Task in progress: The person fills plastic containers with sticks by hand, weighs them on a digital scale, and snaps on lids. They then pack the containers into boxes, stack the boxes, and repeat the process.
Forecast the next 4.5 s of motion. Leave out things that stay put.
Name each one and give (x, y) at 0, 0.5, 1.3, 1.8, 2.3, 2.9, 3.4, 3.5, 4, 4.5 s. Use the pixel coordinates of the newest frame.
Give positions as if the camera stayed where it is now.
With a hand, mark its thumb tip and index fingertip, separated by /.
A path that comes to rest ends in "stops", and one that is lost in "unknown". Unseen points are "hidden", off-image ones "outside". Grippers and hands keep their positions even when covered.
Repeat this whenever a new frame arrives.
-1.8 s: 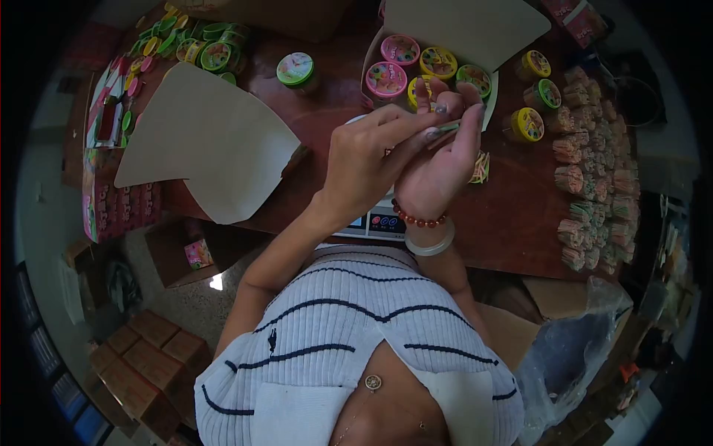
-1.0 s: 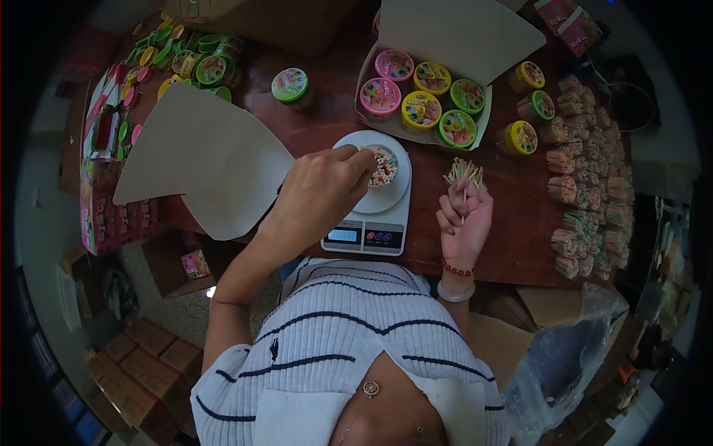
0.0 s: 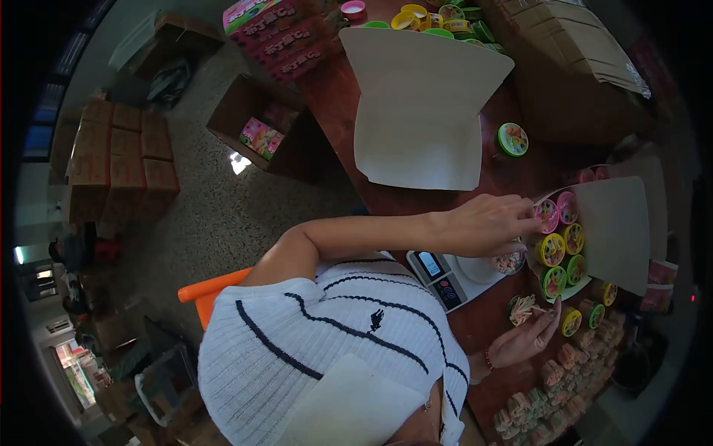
yellow lid: hidden hidden hidden hidden hidden hidden outside (372, 47) (479, 221) (479, 226)
thin peach stick: hidden (544, 279) (540, 270) (555, 301) (535, 341) hidden hidden hidden hidden hidden
left hand: (519, 250)/(538, 228) (523, 225)/(536, 215) (517, 240)/(529, 232) (496, 284)/(535, 257) (258, 18)/(272, 13) (404, 26)/(415, 2) outside (400, 81)/outside (512, 261)/(525, 224) (516, 258)/(528, 224)
right hand: (549, 315)/(554, 300) (553, 287)/(559, 289) (546, 277)/(552, 279) (559, 314)/(559, 303) (538, 353)/(537, 352) (531, 305)/(544, 302) (482, 259)/(523, 255) (482, 259)/(525, 247) (495, 268)/(528, 258) (549, 313)/(572, 265)

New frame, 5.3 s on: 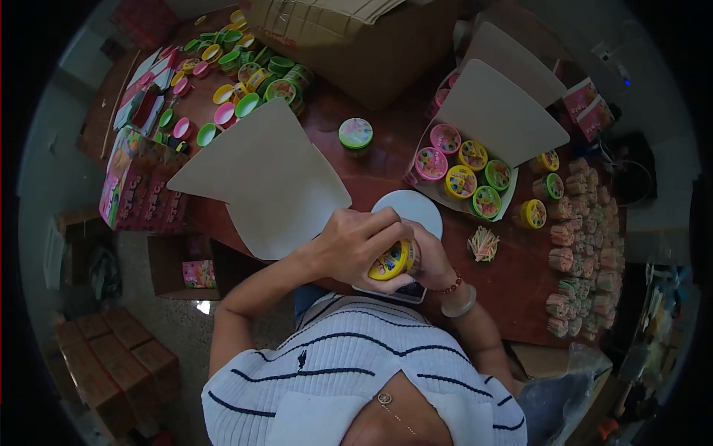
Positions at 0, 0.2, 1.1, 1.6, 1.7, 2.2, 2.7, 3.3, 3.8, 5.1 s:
clear tub of multicolored sticks: (410, 256) (343, 218) (335, 150) (361, 147) (366, 146) (392, 144) stops
yellow lid: (390, 260) (325, 213) (333, 143) (360, 139) (366, 138) (393, 135) stops
stick tub with green lid: (355, 135) (355, 135) (359, 154) (356, 128) stops
open white cardboard box: (270, 182) (270, 182) (290, 142) (354, 108) (359, 116) stops
clear tub of mostly orange sticks: hidden hidden hidden hidden hidden (572, 240) (542, 258) (414, 230) (414, 230) (454, 232)
green lid: hidden hidden hidden hidden hidden (236, 119) (226, 170) (289, 213) stops
left hand: (402, 265)/(402, 228) (345, 224)/(333, 187) (264, 184)/(248, 165) (301, 138)/(299, 119) (279, 130)/(268, 111) (253, 122)/(235, 104) (244, 178)/(229, 148) (297, 222)/(301, 188) (361, 235)/(373, 212) (432, 236)/(466, 221)
right hand: (409, 210)/(389, 212) (369, 206)/(363, 208) (348, 180)/(358, 131) (352, 143)/(357, 114) (365, 142)/(367, 119) (559, 237)/(577, 238) (528, 260)/(554, 255) (441, 240)/(465, 213) (462, 237)/(466, 219) (491, 221)/(460, 192)

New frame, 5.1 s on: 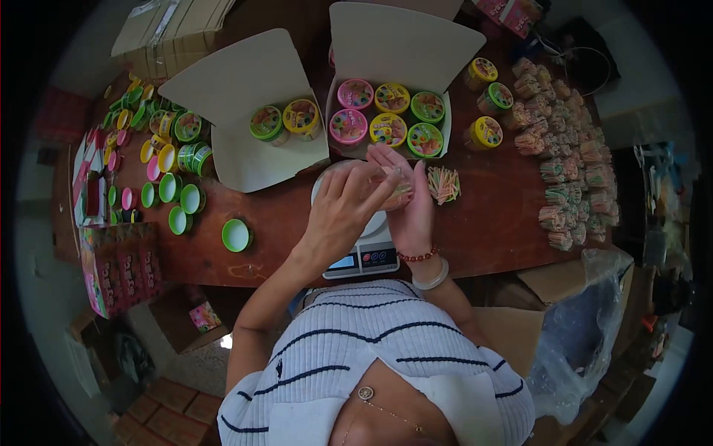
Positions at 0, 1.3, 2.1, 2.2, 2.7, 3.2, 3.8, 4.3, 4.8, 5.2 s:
clear tub of mostly orange sticks: (393, 187) (362, 208) stops
small pinch of orange sticks: hidden hidden (413, 152) (447, 153) hidden hidden hidden (415, 204) (391, 212) hidden
left hand: (369, 202)/(396, 173) (330, 220)/(321, 184) (336, 172)/(335, 149) (317, 178)/(316, 154) (286, 191)/(289, 174) (273, 195)/(275, 180) (339, 222)/(339, 215) (342, 217)/(345, 214) (353, 201)/(348, 192) (241, 243)/(219, 216)
right hand: (429, 160)/(385, 143) (346, 194)/(330, 172) (440, 135)/(405, 122) (469, 138)/(449, 135) (363, 188)/(362, 180) (456, 165)/(446, 173) (377, 214)/(374, 205) (389, 207)/(387, 199) (369, 205)/(356, 205) (449, 204)/(442, 197)

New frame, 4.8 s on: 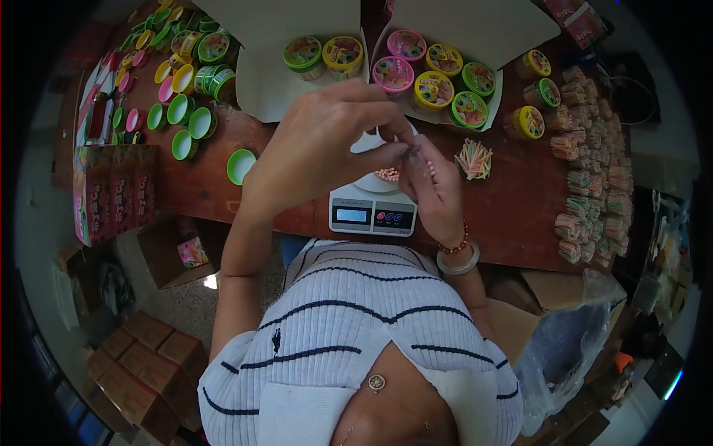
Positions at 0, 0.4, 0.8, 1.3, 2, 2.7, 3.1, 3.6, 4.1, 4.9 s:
clear tub of mostly orange sticks: (389, 169) (389, 169) (393, 160) (393, 176) (406, 159) (398, 159) (318, 102) (307, 93) stops
green lid: (242, 167) (243, 166) (250, 170) (357, 157) (374, 147) (388, 147) (294, 89) (305, 85) stops
clear tub of green and pink sticks: hidden hidden hidden hidden hidden (589, 258) (589, 258) (577, 265) (383, 146) (389, 140)
yellow lid: hidden hidden hidden hidden hidden hidden hidden (169, 75) (182, 80) (249, 193)
left hand: (396, 146)/(393, 134) (247, 176)/(229, 142) (268, 180)/(238, 146) (361, 165)/(379, 95) (386, 153)/(384, 114) (423, 156)/(410, 119) (316, 90)/(315, 64) (300, 85)/(282, 59) (188, 85)/(168, 68) (260, 203)/(248, 172)
right hand: (411, 156)/(394, 154) (484, 181)/(478, 171) (390, 184)/(409, 141) (379, 200)/(391, 140) (429, 177)/(417, 126) (421, 129)/(390, 148) (555, 196)/(569, 204) (572, 252)/(588, 261) (380, 169)/(410, 120) (473, 165)/(476, 149)

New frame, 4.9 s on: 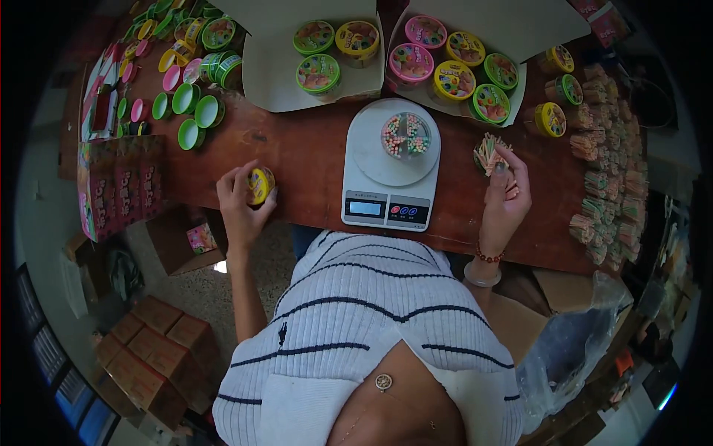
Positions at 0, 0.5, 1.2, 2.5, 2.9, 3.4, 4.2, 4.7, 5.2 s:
yellow lid: (258, 185) (275, 178) stops
small bunch of pink sticks: (511, 192) (435, 183) (446, 184) hidden hidden hidden hidden hidden hidden
left hand: (270, 193)/(257, 163) (407, 195)/(422, 160) (433, 176)/(435, 160) (284, 161)/(272, 122) (283, 192)/(263, 154) (277, 204)/(267, 157) (381, 193)/(396, 166) (395, 168)/(402, 159) (392, 168)/(394, 164)
right hand: (494, 163)/(497, 147) (498, 172)/(438, 105) (496, 145)/(428, 117) (455, 162)/(476, 133) (494, 155)/(474, 135) (468, 166)/(472, 141) (402, 173)/(412, 124) (403, 163)/(417, 123) (397, 166)/(416, 126)

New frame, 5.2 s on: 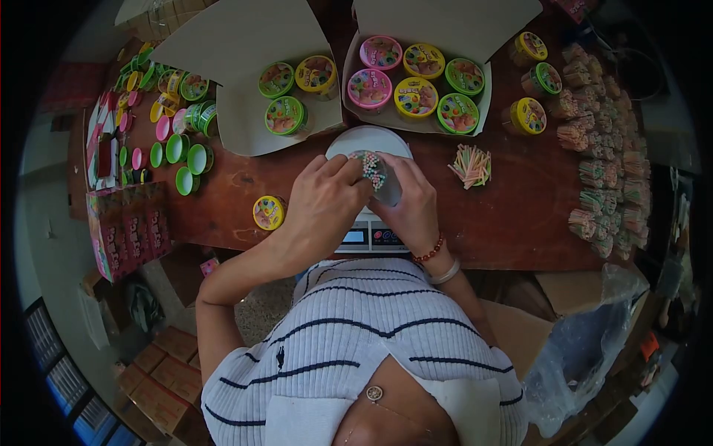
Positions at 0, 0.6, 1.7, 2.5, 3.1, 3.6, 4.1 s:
clear tub of green and pink sticks: (373, 173) (357, 177) (357, 177) (374, 179) (371, 172) (351, 181) (362, 188)
yellow lid: (269, 213) (269, 213) (342, 187) (323, 183) (297, 181) (296, 186) (327, 205)
thin pink stick: hidden (258, 194) (207, 213) stops
left hand: (359, 200)/(359, 195) (236, 195)/(232, 189) (351, 211)/(352, 154) (362, 184)/(355, 154) (356, 183)/(344, 141) (341, 184)/(331, 139) (373, 214)/(370, 174)
right hand: (368, 195)/(379, 154) (456, 182)/(443, 156) (404, 191)/(404, 156) (392, 178)/(374, 164) (405, 173)/(386, 138) (372, 164)/(349, 150) (379, 183)/(360, 160)

